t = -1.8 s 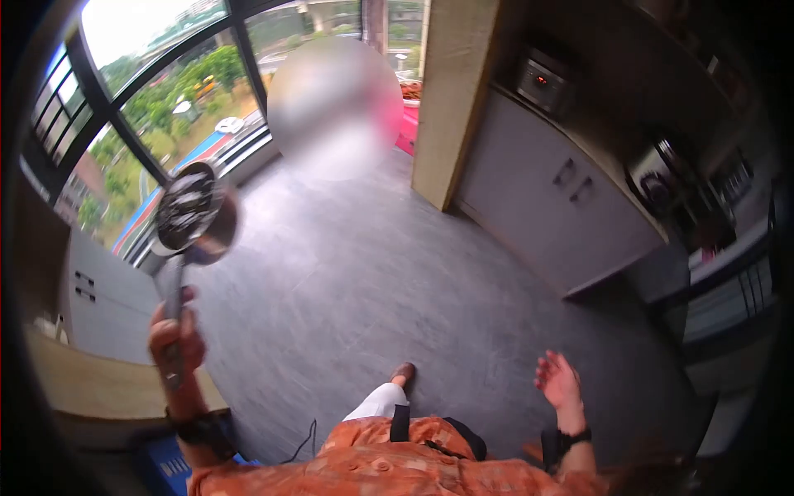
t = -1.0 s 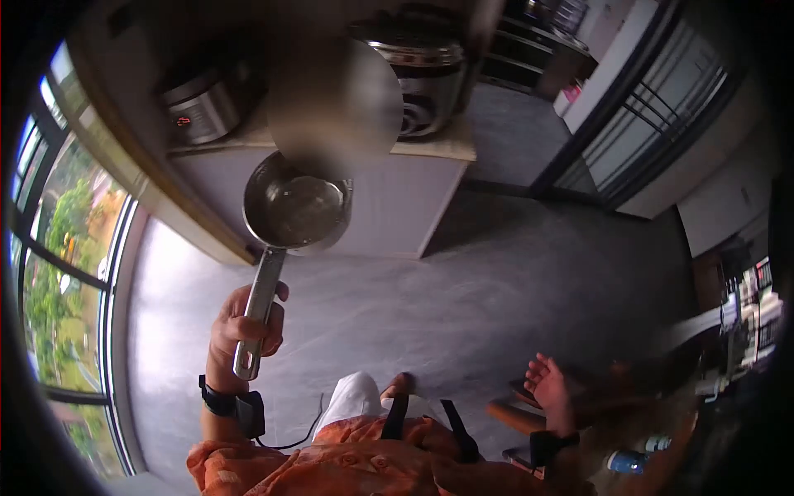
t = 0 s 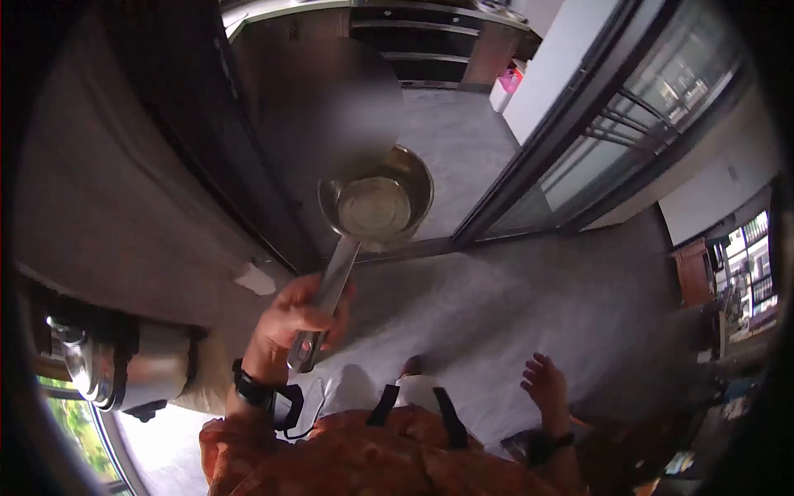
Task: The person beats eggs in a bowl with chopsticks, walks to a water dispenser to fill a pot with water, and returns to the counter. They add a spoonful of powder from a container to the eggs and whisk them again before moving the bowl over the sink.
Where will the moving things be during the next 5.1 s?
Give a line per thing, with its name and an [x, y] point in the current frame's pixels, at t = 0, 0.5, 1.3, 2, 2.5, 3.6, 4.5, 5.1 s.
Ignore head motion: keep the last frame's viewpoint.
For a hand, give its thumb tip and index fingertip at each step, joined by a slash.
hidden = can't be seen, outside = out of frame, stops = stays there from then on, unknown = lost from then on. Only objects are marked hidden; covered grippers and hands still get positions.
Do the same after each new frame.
steel saucepan with long handle: [373, 201] [355, 48] [289, 2] outside outside [264, 5] outside outside
left hand: [328, 322]/[351, 293] [348, 69]/[357, 71] [300, 1]/[300, 5] outside outside [257, 8]/[262, 10] [268, 0]/[270, 2] [285, 0]/[286, 2]
right hand: [547, 360]/[535, 358] [504, 155]/[494, 158] [392, 14]/[387, 18] outside outside stops

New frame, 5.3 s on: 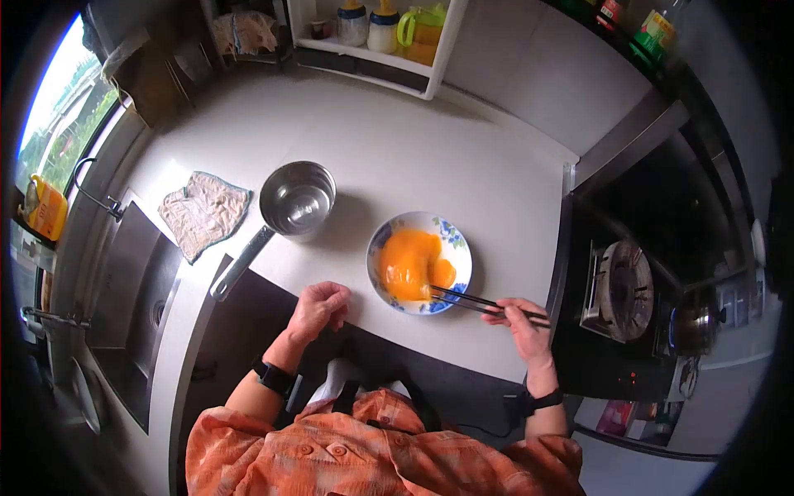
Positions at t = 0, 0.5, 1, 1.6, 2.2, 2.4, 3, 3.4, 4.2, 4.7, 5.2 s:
pair of black chopsticks: [489, 306] [506, 286] [499, 291] [500, 278] [504, 298] [491, 300] [496, 291] [498, 297] [506, 289] [493, 290] [517, 288]

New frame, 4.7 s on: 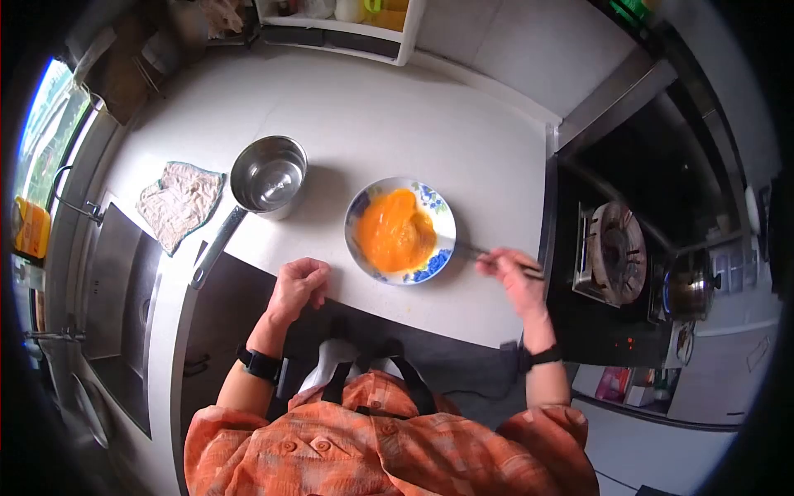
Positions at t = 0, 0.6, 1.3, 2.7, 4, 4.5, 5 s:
pair of black chopsticks: [479, 254] [505, 250] [488, 244] [478, 263] [492, 238] [500, 239] [506, 224]
right hand: [506, 257]/[494, 253] [526, 261]/[513, 258] [519, 251]/[506, 248] [516, 251]/[505, 247] [522, 242]/[512, 241] [528, 246]/[519, 248] [573, 231]/[557, 235]

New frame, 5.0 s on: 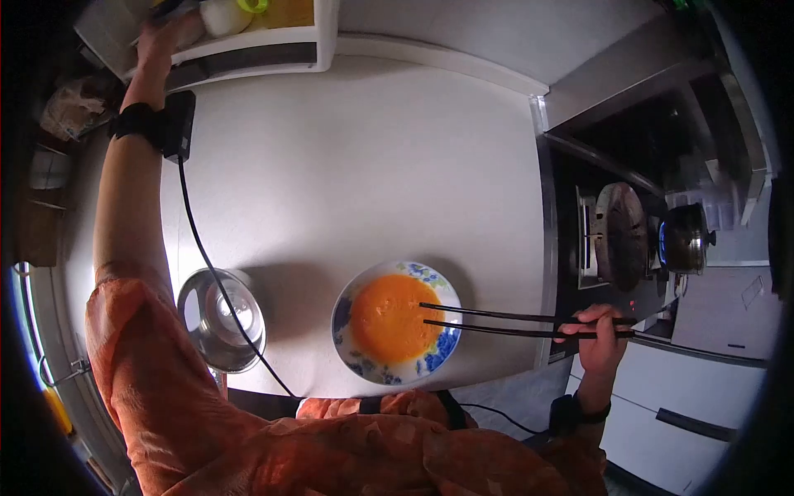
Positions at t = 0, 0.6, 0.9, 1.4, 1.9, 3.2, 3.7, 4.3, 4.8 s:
pair of black chopsticks: [526, 322] [576, 423] [532, 347] [522, 350] [490, 332] [461, 330] stops
clear seasoning jar with blue rim: [184, 25] [117, 21] hidden [334, 455] [370, 448] [392, 434] [364, 456] [380, 443] [381, 431]
yellow ring-handled lid with white spoon: hidden hidden hidden [307, 458] [362, 438] [454, 445] [465, 470] [443, 459] [445, 432]
left hand: [186, 16]/[167, 12] [123, 13]/[111, 9] unknown
right hand: [600, 316]/[582, 318] [663, 312]/[648, 337] [635, 305]/[615, 322] [575, 332]/[549, 331] [528, 321]/[511, 318] [477, 457]/[483, 447] [497, 480]/[508, 476] [469, 467]/[477, 464] [479, 436]/[479, 430]

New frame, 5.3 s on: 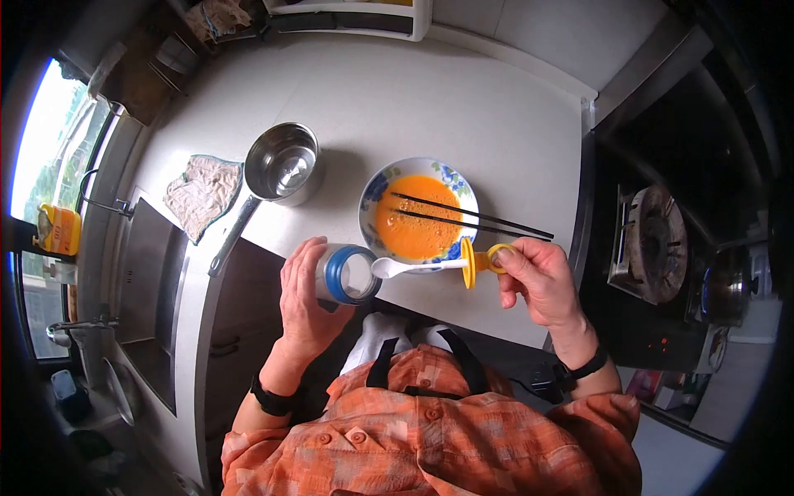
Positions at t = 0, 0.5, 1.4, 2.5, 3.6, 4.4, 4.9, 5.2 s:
clear seasoning jar with blue rim: [341, 273] [354, 274] [350, 279] [316, 255] [324, 269] [330, 267] [338, 270] [344, 270]
yellow ring-handled lid with white spoon: [469, 262] [441, 274] [451, 271] [419, 313] [449, 265] [492, 233] stops
left hand: [347, 298]/[326, 247] [353, 295]/[337, 245] [353, 305]/[335, 254] [324, 267]/[283, 230] [332, 291]/[308, 245] [328, 291]/[310, 242] [334, 294]/[317, 245] [343, 296]/[324, 245]
right hand: [505, 251]/[498, 268] [475, 272]/[472, 277] [484, 260]/[478, 275] [457, 341]/[475, 317] [486, 253]/[480, 269] [523, 237]/[515, 246] stops

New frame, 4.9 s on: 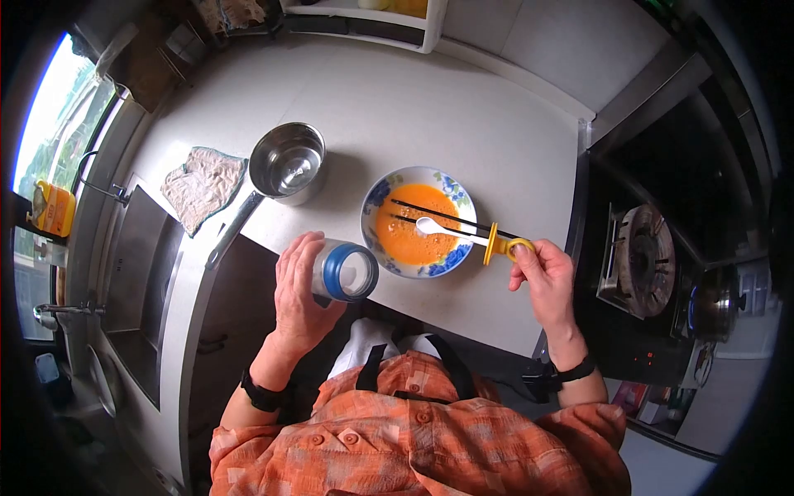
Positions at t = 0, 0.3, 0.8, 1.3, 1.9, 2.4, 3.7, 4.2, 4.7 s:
pair of black chopsticks: [457, 222] [457, 222] [457, 222] [457, 222] [457, 222] [463, 236] [451, 196] [494, 232] [503, 243]
clear seasoning jar with blue rim: [340, 270] [346, 270] [388, 283] [382, 286] [133, 123] [200, 36] outside stops
yellow ring-handled lid with white spoon: [493, 244] [494, 246] [429, 276] [410, 274] [124, 97] [204, 14] hidden hidden hidden
left hand: [335, 293]/[324, 243] [345, 296]/[331, 244] [386, 313]/[385, 247] [383, 318]/[383, 248] [140, 134]/[133, 106] [205, 44]/[196, 21] [259, 9]/outside [136, 207]/[133, 195] [197, 247]/[200, 238]
right hand: [520, 249]/[514, 257] [524, 248]/[515, 258] [452, 278]/[461, 273] [428, 273]/[446, 260] [508, 270]/[495, 270] [547, 255]/[534, 252] [535, 230]/[523, 225] [542, 247]/[531, 241] [535, 262]/[522, 253]

